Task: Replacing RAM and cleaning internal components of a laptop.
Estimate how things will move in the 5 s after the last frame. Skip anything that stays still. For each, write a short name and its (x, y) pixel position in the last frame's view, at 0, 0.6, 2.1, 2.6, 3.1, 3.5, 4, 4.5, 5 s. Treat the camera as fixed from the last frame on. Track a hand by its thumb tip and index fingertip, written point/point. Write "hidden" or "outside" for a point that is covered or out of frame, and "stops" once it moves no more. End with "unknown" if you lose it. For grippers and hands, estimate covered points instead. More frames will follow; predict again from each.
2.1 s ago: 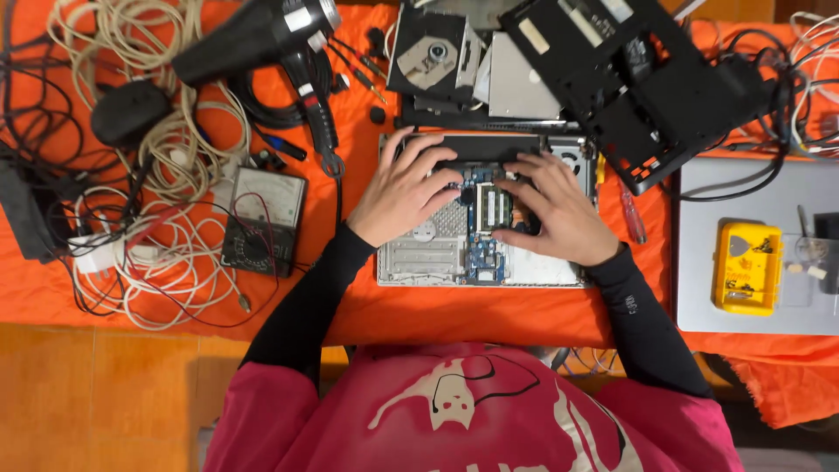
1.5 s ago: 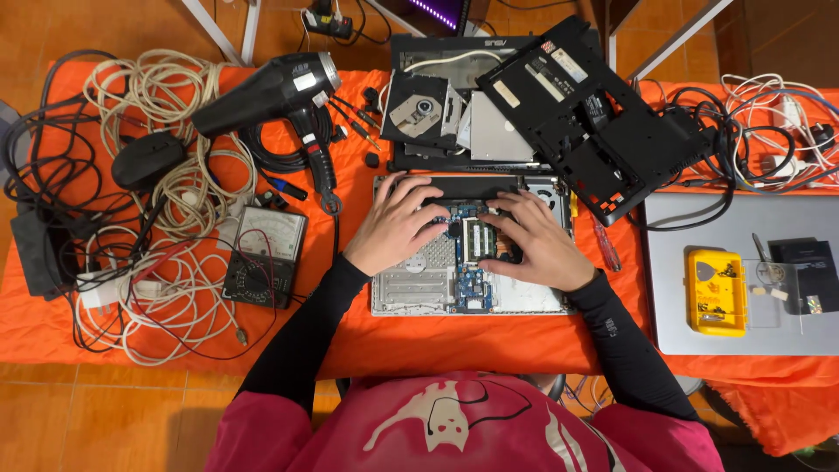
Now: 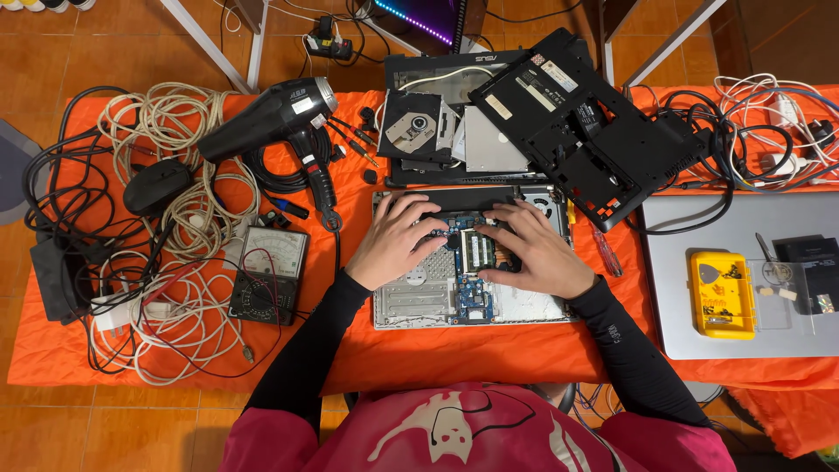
left hand: (443, 244)/(439, 229) (443, 244)/(440, 229) (439, 243)/(441, 226) (441, 240)/(441, 198) (441, 239)/(442, 197) (442, 242)/(438, 190) stops

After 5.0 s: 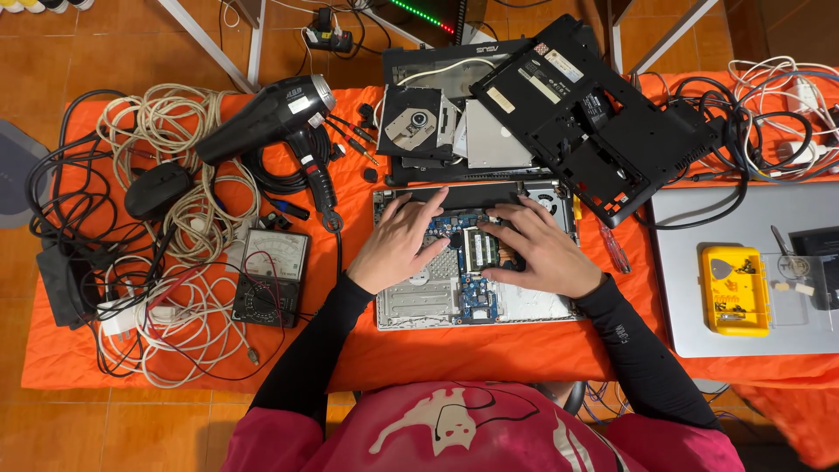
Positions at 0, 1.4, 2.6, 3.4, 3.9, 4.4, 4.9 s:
black laptop bottom cover: (594, 118) (592, 126) (480, 240) (467, 261) (477, 261) stops
left hand: (447, 242)/(443, 186) (423, 207)/(415, 167) (333, 175)/(335, 152) (388, 205)/(384, 195) (398, 208)/(387, 196) (400, 206)/(385, 197) (398, 209)/(382, 201)
right hand: (484, 279)/(483, 227) (546, 175)/(587, 125) (507, 325)/(490, 269) (490, 340)/(474, 288) (498, 340)/(477, 289) (550, 193)/(552, 175) (533, 203)/(538, 184)

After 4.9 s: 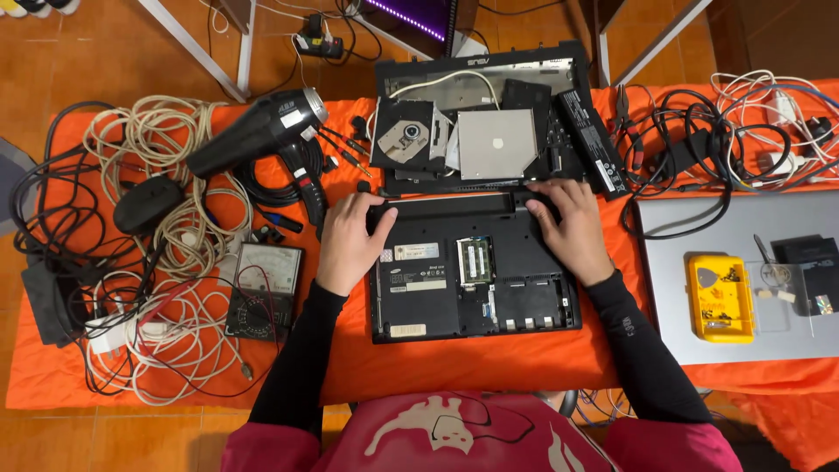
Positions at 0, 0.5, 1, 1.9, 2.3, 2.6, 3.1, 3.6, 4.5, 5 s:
black laptop bottom cover: (473, 265) (472, 264) (472, 264) (473, 262) (470, 261) (469, 260) (469, 264) (466, 263) (464, 261) (463, 251)
left hand: (394, 211)/(377, 204) (390, 209)/(375, 204) (390, 211)/(373, 204) (422, 230)/(400, 199) (431, 237)/(409, 200) (438, 249)/(412, 211) (454, 280)/(429, 242) (434, 273)/(409, 241) (440, 265)/(415, 232) (422, 266)/(398, 233)
right hand: (527, 205)/(531, 186) (527, 205)/(531, 185) (524, 205)/(529, 187) (532, 201)/(529, 184) (531, 205)/(529, 182) (529, 207)/(529, 184) (524, 219)/(529, 190) (525, 244)/(528, 217) (532, 256)/(536, 224) (547, 260)/(549, 227)

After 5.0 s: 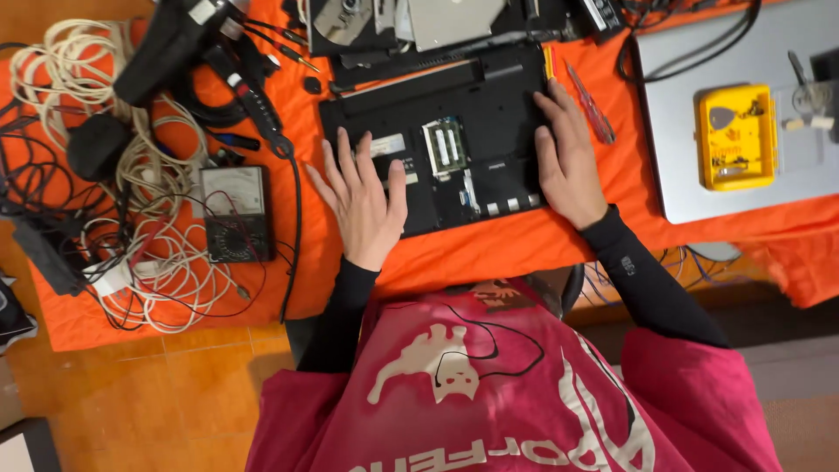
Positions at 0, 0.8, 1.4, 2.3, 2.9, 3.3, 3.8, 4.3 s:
black laptop bottom cover: (439, 144) (442, 136) (456, 146) stops
left hand: (397, 168)/(366, 136) (370, 120)/(343, 86) (351, 73)/(343, 59) (352, 94)/(338, 91) (354, 94)/(339, 93) stops
right hand: (533, 138)/(532, 99) (538, 99)/(537, 65) (521, 50)/(509, 31) (534, 43)/(522, 35) stops

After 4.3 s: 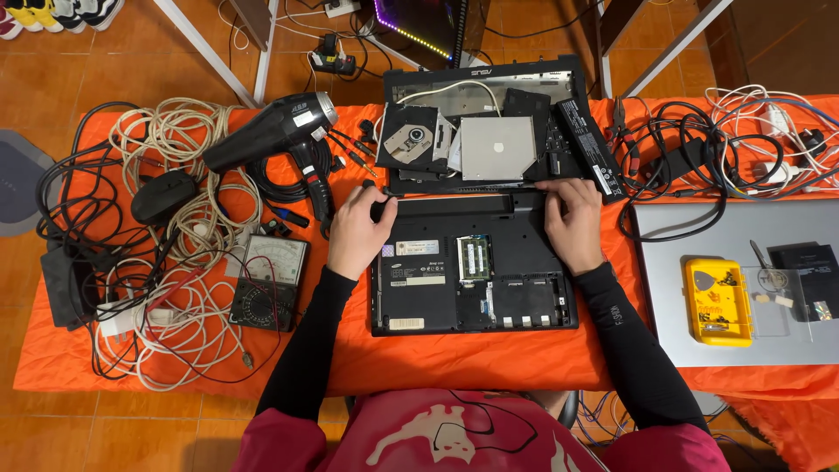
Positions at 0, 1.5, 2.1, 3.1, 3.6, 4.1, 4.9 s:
left hand: (393, 200)/(383, 203) (383, 209)/(377, 206) (380, 213)/(370, 210) (448, 273)/(421, 237) (465, 276)/(439, 242) (460, 282)/(443, 249) (442, 249)/(423, 219)
right hand: (554, 194)/(541, 186) (555, 211)/(535, 203) (565, 212)/(545, 208) (538, 256)/(539, 234) (507, 261)/(521, 232) (477, 289)/(498, 246) (533, 228)/(541, 197)

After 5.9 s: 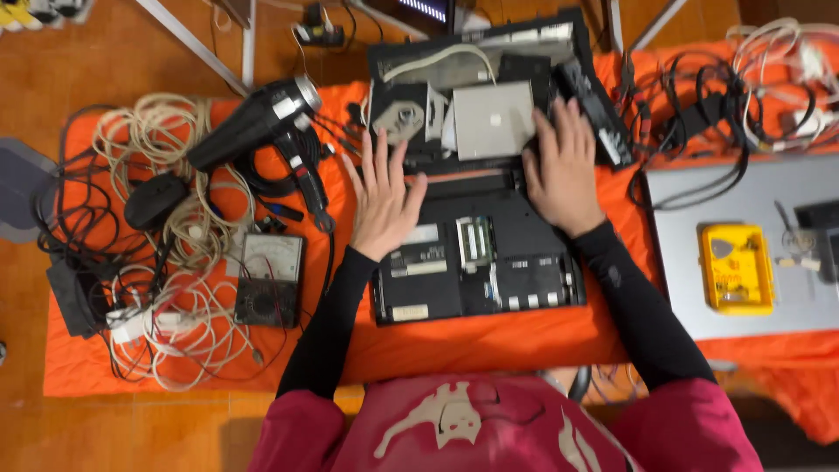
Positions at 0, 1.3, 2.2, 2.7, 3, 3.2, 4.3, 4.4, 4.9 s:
black laptop bottom cover: (476, 244) (470, 235) (471, 231) (466, 226) (469, 226) (468, 225) (457, 230) stops
left hand: (420, 176)/(400, 140) (426, 232)/(385, 197) (411, 203)/(381, 171) (416, 195)/(382, 158) (387, 174)/(378, 155) (384, 170)/(371, 165) (437, 188)/(422, 185) (436, 186)/(420, 184) (443, 194)/(425, 183)
right hand: (528, 150)/(540, 109) (514, 177)/(522, 140) (527, 166)/(524, 141) (529, 164)/(521, 146) (534, 159)/(523, 145) (533, 158)/(523, 145) (510, 174)/(500, 154) (504, 183)/(497, 158) (495, 200)/(493, 164)

